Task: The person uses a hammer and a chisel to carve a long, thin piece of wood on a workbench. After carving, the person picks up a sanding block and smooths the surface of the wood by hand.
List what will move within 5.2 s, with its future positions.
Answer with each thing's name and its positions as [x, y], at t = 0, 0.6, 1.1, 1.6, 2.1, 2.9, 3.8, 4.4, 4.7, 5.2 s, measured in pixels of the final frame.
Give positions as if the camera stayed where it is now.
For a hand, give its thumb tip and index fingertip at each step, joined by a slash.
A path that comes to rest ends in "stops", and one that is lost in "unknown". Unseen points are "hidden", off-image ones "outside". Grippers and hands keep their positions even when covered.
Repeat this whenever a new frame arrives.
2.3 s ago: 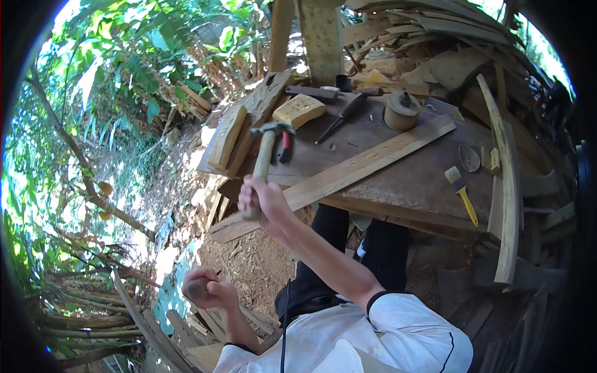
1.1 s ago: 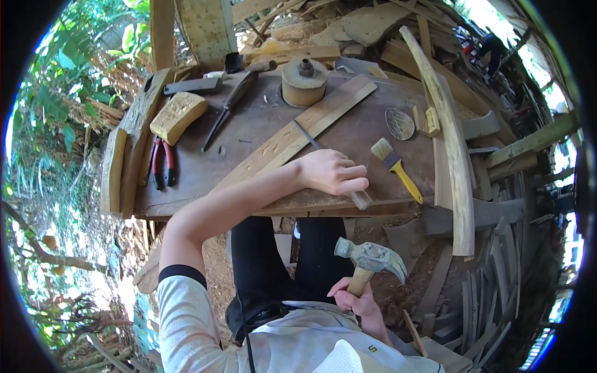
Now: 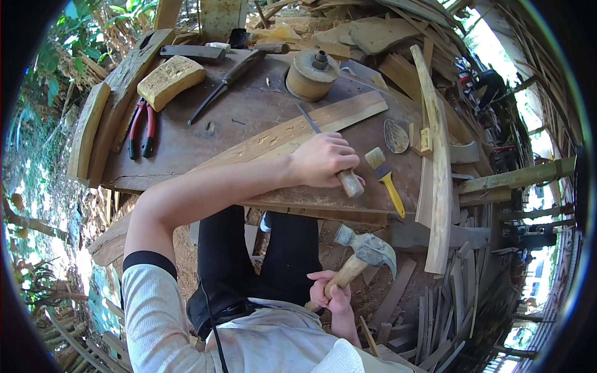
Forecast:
claw hammer with wooden handle: [354, 265] [347, 266] [366, 265] [389, 279] [381, 272] [387, 268] [388, 276] [368, 267] [360, 262] [363, 267]
chisel with wooden handle: [329, 152] [339, 155] [352, 160] [358, 154] [355, 163] [354, 159] [351, 168] [346, 171] stops
left hand: [356, 186]/[342, 169] [366, 188]/[351, 171] [388, 190]/[365, 176] [398, 178]/[376, 166] [385, 193]/[362, 180] [386, 178]/[364, 174] [361, 195]/[362, 186] [357, 201]/[357, 191] stops
right hand: [336, 288]/[309, 273] [335, 288]/[307, 274] [364, 290]/[327, 260] [381, 298]/[372, 264] [385, 289]/[366, 254] [397, 291]/[378, 254] [392, 286]/[371, 255] [373, 276]/[353, 254] stops

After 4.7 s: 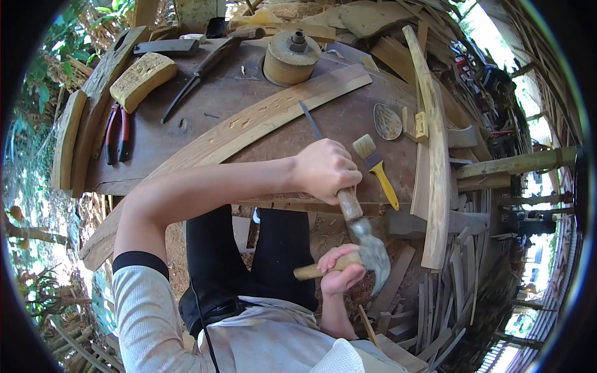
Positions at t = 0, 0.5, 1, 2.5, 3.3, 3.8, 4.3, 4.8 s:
claw hammer with wooden handle: [352, 260] [355, 265] [362, 269] [349, 266] [345, 267] [350, 265] [356, 282] [354, 280]
right hand: [365, 282]/[345, 257] [366, 280]/[346, 255] [374, 281]/[350, 258] [356, 274]/[337, 253] [355, 279]/[334, 256] [361, 276]/[340, 255] [361, 299]/[343, 267] [358, 283]/[338, 257]

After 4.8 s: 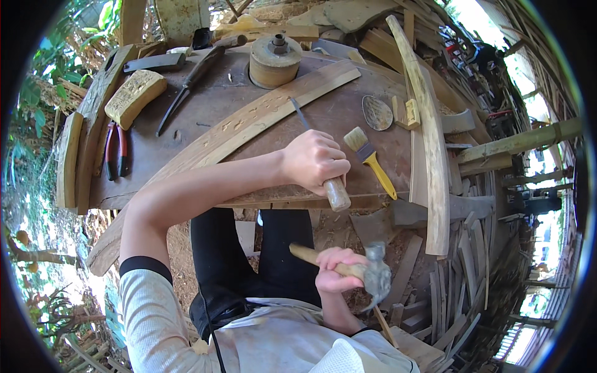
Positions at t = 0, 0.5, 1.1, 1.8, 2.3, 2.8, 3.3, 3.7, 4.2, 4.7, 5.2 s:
claw hammer with wooden handle: [354, 270] [341, 247] [342, 247] [348, 245] [348, 240] [361, 280] [348, 265] [328, 253] [350, 269] [332, 261] [334, 254]
chisel with wooden handle: [317, 154] [315, 150] [315, 148] [318, 137] [287, 65] [316, 150] [314, 153] [308, 147] [311, 153] [307, 139] [301, 156]
left hand: [335, 185]/[330, 172] [338, 184]/[334, 172] [337, 181]/[335, 171] [345, 151]/[334, 145] [319, 68]/[305, 79] [323, 179]/[325, 168] [317, 185]/[317, 171] [320, 181]/[316, 166] [321, 188]/[317, 171] [319, 170]/[319, 161] [314, 188]/[312, 178]
right hand: [358, 273]/[336, 249] [352, 261]/[331, 242] [357, 273]/[337, 243] [356, 251]/[334, 237] [359, 240]/[335, 233] [352, 294]/[341, 255] [345, 271]/[328, 244] [333, 266]/[318, 244] [358, 287]/[338, 257] [334, 271]/[319, 250] [341, 260]/[322, 245]

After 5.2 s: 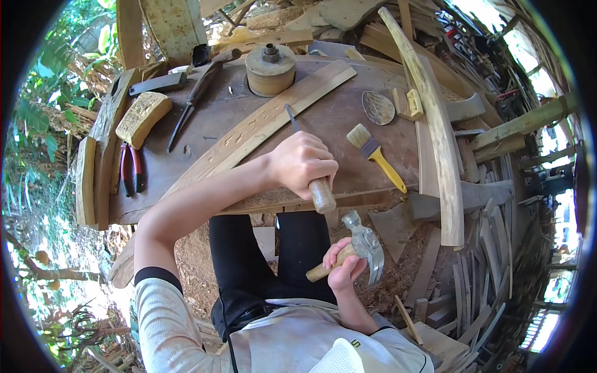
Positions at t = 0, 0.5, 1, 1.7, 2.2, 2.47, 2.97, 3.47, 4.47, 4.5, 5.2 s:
claw hammer with wooden handle: [349, 253] [354, 264] [366, 281] [345, 256] [342, 257] [339, 251] [346, 251] [362, 275] [374, 279] [372, 269] [366, 262]
chisel with wooden handle: [308, 159] [302, 157] [312, 150] [309, 155] [310, 157] [302, 142] [305, 153] [311, 154] [315, 145] [315, 146] [311, 140]
left hand: [324, 189]/[320, 179] [326, 180]/[313, 172] [331, 180]/[324, 168] [329, 185]/[324, 173] [328, 187]/[319, 176] [320, 171]/[315, 162] [324, 184]/[319, 173] [328, 183]/[323, 171] [331, 170]/[328, 158] [332, 170]/[329, 158] [329, 161]/[324, 151]
right hand: [355, 258]/[337, 245] [365, 284]/[343, 254] [366, 305]/[348, 264] [351, 282]/[338, 249] [342, 276]/[331, 251] [341, 261]/[327, 243] [353, 263]/[337, 240] [362, 297]/[346, 258] [375, 296]/[358, 254] [370, 282]/[355, 246] [376, 293]/[357, 247]

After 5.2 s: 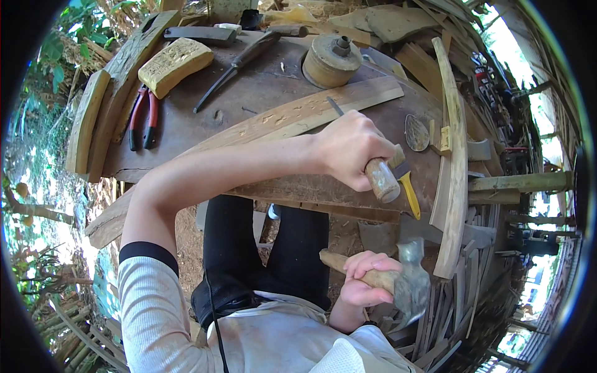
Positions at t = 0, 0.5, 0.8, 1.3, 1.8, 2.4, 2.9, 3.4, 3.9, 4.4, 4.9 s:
claw hammer with wooden handle: [383, 280] [369, 258] [365, 274] [355, 258] [359, 259] [382, 303] [389, 285] [382, 294] [363, 263] [389, 297] [382, 281]
chisel with wooden handle: [360, 148] [355, 153] [355, 159] [349, 157] [347, 158] [356, 159] [361, 151] [355, 157] [350, 155] [356, 160] [350, 167]
left hand: [372, 174]/[371, 163] [366, 181]/[366, 170] [361, 189]/[360, 176] [356, 185]/[355, 174] [361, 190]/[356, 178] [363, 187]/[363, 176] [370, 177]/[369, 167] [362, 187]/[361, 175] [361, 184]/[357, 171] [367, 191]/[363, 177] [357, 202]/[352, 188]
right hand: [388, 310]/[377, 263] [374, 288]/[359, 248] [364, 295]/[354, 256] [360, 266]/[343, 246] [367, 271]/[350, 247] [384, 332]/[375, 290] [388, 305]/[377, 259] [381, 303]/[367, 265] [371, 276]/[354, 250] [391, 321]/[380, 278] [388, 303]/[372, 265]

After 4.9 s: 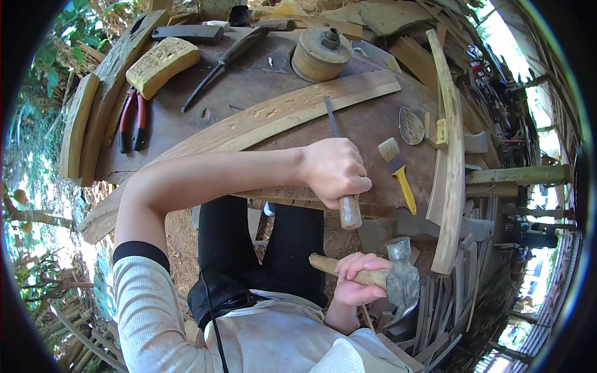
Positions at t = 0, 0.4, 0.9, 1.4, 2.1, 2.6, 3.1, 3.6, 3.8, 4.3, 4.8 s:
claw hammer with wooden handle: [376, 278] [367, 270] [364, 265] [363, 264] [360, 262] [356, 262] [362, 262] [367, 263] [370, 260] [377, 278] [378, 284]
chisel with wooden handle: [340, 162] [345, 163] [289, 193] [316, 181] [243, 158] [221, 143] [225, 142] [336, 176] [346, 173] [349, 164] [348, 161]
long thin wooden plank with carved marks: [238, 128] [238, 128] [238, 128] [238, 128] [259, 116] [251, 110] [255, 109] [249, 114] stops
left hand: [349, 197]/[344, 184] [353, 203]/[351, 189] [315, 204]/[303, 208] [350, 211]/[328, 201] [260, 153]/[274, 123] [235, 146]/[253, 111] [247, 137]/[261, 114] [360, 198]/[344, 193] [364, 193]/[354, 192] [367, 171]/[359, 171] [367, 164]/[355, 167]
right hand: [383, 301]/[365, 262] [376, 287]/[356, 253] [375, 280]/[352, 251] [373, 276]/[351, 249] [368, 273]/[346, 251] [362, 270]/[339, 249] [371, 268]/[347, 248] [378, 270]/[353, 250] [382, 267]/[357, 248] [369, 285]/[361, 266] [350, 278]/[358, 260]

